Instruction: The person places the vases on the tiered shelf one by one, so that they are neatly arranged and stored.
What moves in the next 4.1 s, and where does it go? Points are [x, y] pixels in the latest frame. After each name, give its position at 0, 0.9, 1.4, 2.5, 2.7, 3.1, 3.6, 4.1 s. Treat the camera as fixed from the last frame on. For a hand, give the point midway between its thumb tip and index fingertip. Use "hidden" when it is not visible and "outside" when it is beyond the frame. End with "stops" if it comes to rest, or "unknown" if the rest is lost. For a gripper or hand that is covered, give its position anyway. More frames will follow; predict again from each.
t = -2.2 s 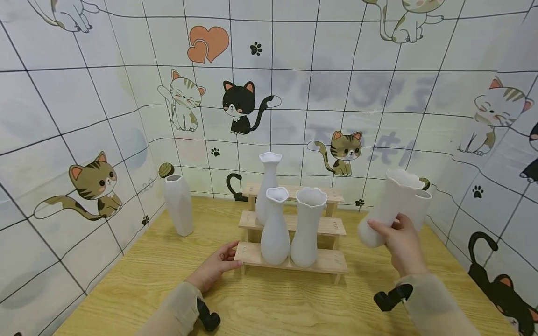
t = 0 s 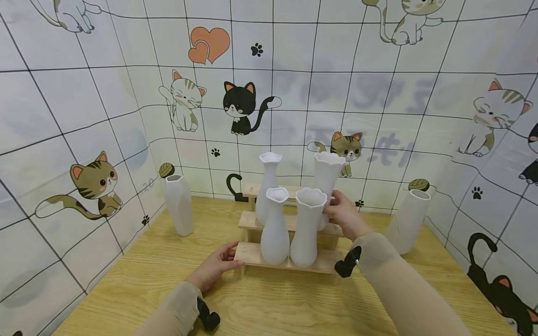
right hand: [323, 199] [318, 200] [317, 199] [322, 204] [331, 209] [365, 216] [413, 221] [414, 219]

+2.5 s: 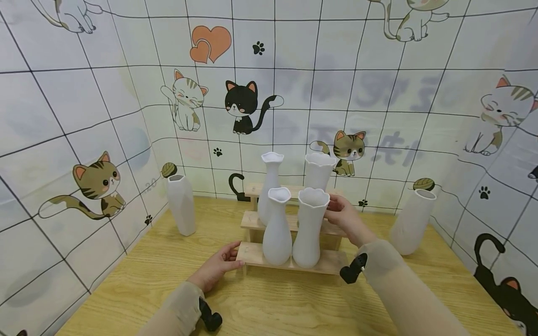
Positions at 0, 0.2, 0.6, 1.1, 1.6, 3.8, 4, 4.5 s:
white tapered cylindrical vase: [413, 222] [413, 222] [413, 222] [413, 222] [413, 220] [393, 184] [387, 178] [370, 164]
right hand: [325, 204] [334, 209] [369, 216] [418, 222] [419, 220] [395, 181] unknown

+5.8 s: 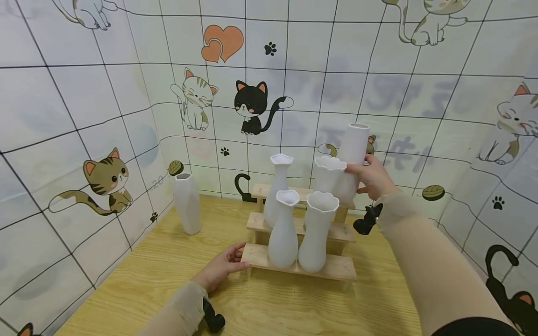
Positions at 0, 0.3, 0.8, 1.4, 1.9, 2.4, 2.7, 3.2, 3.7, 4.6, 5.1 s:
right hand: [354, 159] [351, 160] [349, 161] [348, 161] [347, 163] [347, 164] [347, 166] [356, 177] [369, 197] [366, 247] [357, 260]

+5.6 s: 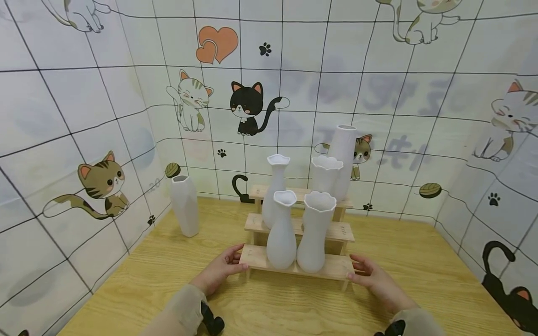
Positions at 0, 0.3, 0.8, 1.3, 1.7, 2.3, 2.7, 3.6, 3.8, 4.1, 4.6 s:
white faceted vase: [185, 206] [185, 206] [185, 206] [185, 206] [185, 206] [185, 206] [185, 206] [185, 206] [183, 206] [183, 204] [191, 195]
left hand: [249, 254] [249, 254] [238, 246] [201, 230] [183, 220] [182, 209] [188, 205] [188, 205] [186, 205] [186, 203] [195, 194]

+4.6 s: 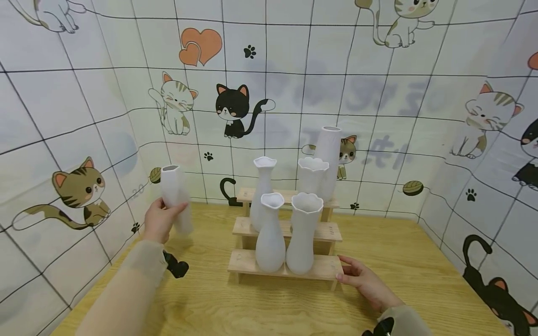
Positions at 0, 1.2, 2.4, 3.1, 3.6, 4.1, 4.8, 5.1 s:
white faceted vase: [177, 200] [215, 165] [240, 157] [248, 159] [252, 158] stops
left hand: [181, 199] [220, 164] [245, 156] [252, 159] [256, 159] stops

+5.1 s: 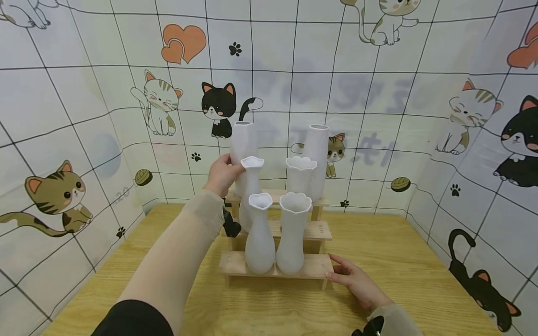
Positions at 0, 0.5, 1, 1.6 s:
left hand: [246, 159] [247, 159] [247, 159] [241, 172]

